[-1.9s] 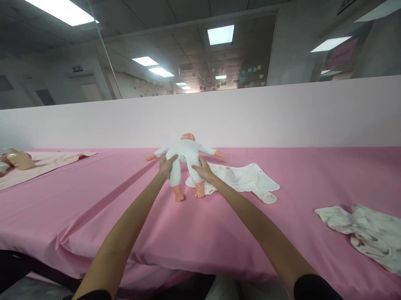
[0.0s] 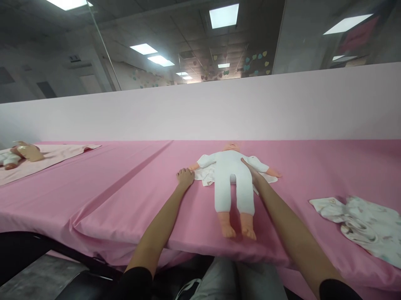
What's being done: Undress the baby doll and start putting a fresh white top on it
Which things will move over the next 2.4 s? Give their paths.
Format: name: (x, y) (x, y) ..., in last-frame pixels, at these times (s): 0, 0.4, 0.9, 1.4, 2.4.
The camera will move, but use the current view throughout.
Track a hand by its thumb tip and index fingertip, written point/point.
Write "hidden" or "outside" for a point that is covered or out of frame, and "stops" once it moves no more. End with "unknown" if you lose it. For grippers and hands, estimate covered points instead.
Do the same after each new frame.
left hand: (192, 172)/(189, 172) (192, 173)/(189, 172) (191, 170)/(191, 169) (190, 166)/(191, 168) (191, 171)/(192, 164)
right hand: (241, 160)/(238, 166) (239, 164)/(239, 164) (234, 163)/(236, 164) (245, 156)/(248, 149) (215, 149)/(219, 146)

